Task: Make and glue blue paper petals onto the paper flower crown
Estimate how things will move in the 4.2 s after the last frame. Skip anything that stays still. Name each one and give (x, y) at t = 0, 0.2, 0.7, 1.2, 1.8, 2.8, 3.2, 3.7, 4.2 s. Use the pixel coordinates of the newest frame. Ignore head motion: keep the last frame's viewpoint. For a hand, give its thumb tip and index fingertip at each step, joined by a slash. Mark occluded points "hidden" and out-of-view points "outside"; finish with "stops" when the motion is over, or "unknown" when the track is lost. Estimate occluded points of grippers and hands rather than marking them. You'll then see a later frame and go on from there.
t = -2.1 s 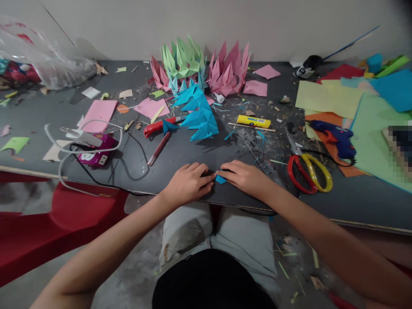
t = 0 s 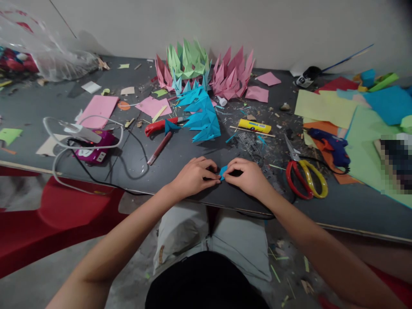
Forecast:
folded blue paper petal: (223, 173) (223, 172) (222, 173) (223, 171) (226, 172) (239, 168) (245, 170) (248, 176) (244, 175)
left hand: (220, 183)/(220, 181) (219, 182)/(220, 181) (216, 188)/(211, 189) (221, 194)/(220, 182) (221, 182)/(220, 182) (220, 174)/(223, 170) (226, 176)/(224, 177) (228, 182)/(229, 183) (196, 125)/(186, 116)
right hand: (225, 174)/(225, 177) (225, 175)/(226, 177) (226, 174)/(228, 178) (225, 175)/(228, 175) (229, 173)/(230, 172) (235, 178)/(230, 179) (236, 177)/(243, 166) (228, 179)/(228, 169) (232, 175)/(234, 167)

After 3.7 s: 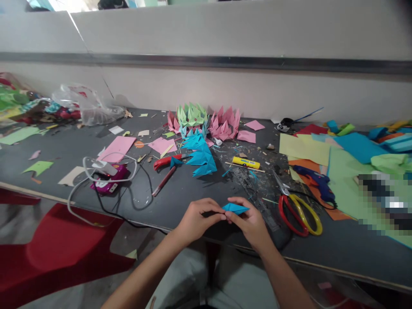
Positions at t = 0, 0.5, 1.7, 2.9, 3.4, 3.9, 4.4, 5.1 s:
folded blue paper petal: (236, 209) (236, 208) (253, 212) (248, 211) (239, 205) (232, 199) stops
bright blue paper crown: (200, 154) (199, 155) (205, 191) (207, 190) (203, 186) (202, 177) (202, 181) (206, 179)
dark blue hot glue gun: (318, 182) (318, 182) (318, 182) (318, 182) (318, 182) (317, 176) (284, 179) (231, 182)
left hand: (226, 215)/(227, 216) (199, 162)/(191, 154) (171, 179)/(176, 178) (196, 168)/(200, 167) (189, 164)/(190, 160) (207, 186)/(197, 160) (206, 197)/(194, 166) (205, 191)/(196, 165)
right hand: (226, 212)/(227, 202) (230, 208)/(233, 201) (248, 211)/(263, 195) (245, 212)/(249, 207) (239, 211)/(240, 202) (320, 182)/(328, 188) unknown

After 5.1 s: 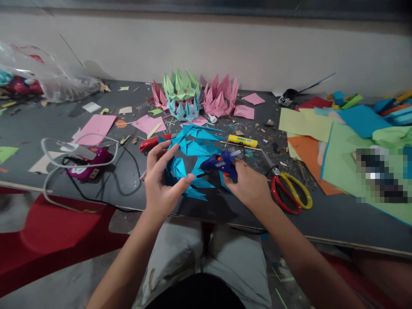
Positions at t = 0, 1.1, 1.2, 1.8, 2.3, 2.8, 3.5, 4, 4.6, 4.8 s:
folded blue paper petal: (223, 179) (223, 179) (223, 179) (223, 179) (223, 179) (223, 179) (225, 182) (222, 181) (199, 175) (199, 175)
bright blue paper crown: (192, 160) (190, 162) (190, 162) (191, 163) (192, 163) (189, 164) (190, 163) (185, 165) stops
dark blue hot glue gun: (223, 163) (219, 164) (220, 165) (225, 167) (222, 163) (300, 146) (302, 157) stops
right hand: (227, 174)/(229, 163) (229, 175)/(227, 164) (230, 176)/(228, 164) (235, 177)/(233, 167) (236, 173)/(230, 161) (287, 155)/(298, 153) (230, 183)/(225, 180) (224, 185)/(220, 180) (205, 179)/(201, 175) (205, 180)/(201, 176)

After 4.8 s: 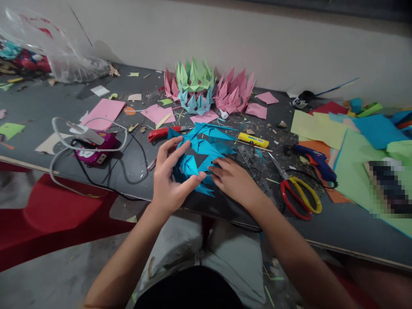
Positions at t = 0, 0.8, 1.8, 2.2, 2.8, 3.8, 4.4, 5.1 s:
bright blue paper crown: (202, 157) (204, 158) (206, 158) (207, 158) (208, 158) (203, 163) (209, 162) (206, 165)
left hand: (204, 174)/(193, 142) (206, 174)/(196, 142) (210, 174)/(200, 142) (210, 174)/(201, 142) (212, 174)/(202, 142) (197, 194)/(177, 148) (233, 219)/(231, 204) (224, 207)/(217, 193)

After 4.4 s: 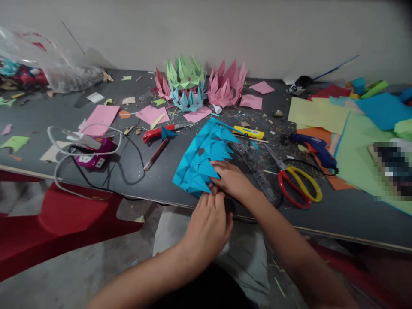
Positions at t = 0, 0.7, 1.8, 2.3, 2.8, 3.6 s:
bright blue paper crown: (203, 158) (201, 161) (196, 155) (196, 153) (196, 153) (201, 156)
yellow glue stick: (248, 132) (248, 132) (248, 132) (248, 132) (248, 132) (253, 148)
left hand: (229, 212)/(227, 198) (221, 201)/(213, 188) (215, 189)/(207, 179) (211, 187)/(208, 176) (210, 185)/(208, 174) (211, 188)/(211, 177)
right hand: (210, 175)/(206, 171) (209, 174)/(205, 172) (210, 175)/(203, 174) (209, 173)/(203, 173) (212, 175)/(205, 175) (248, 153)/(246, 143)

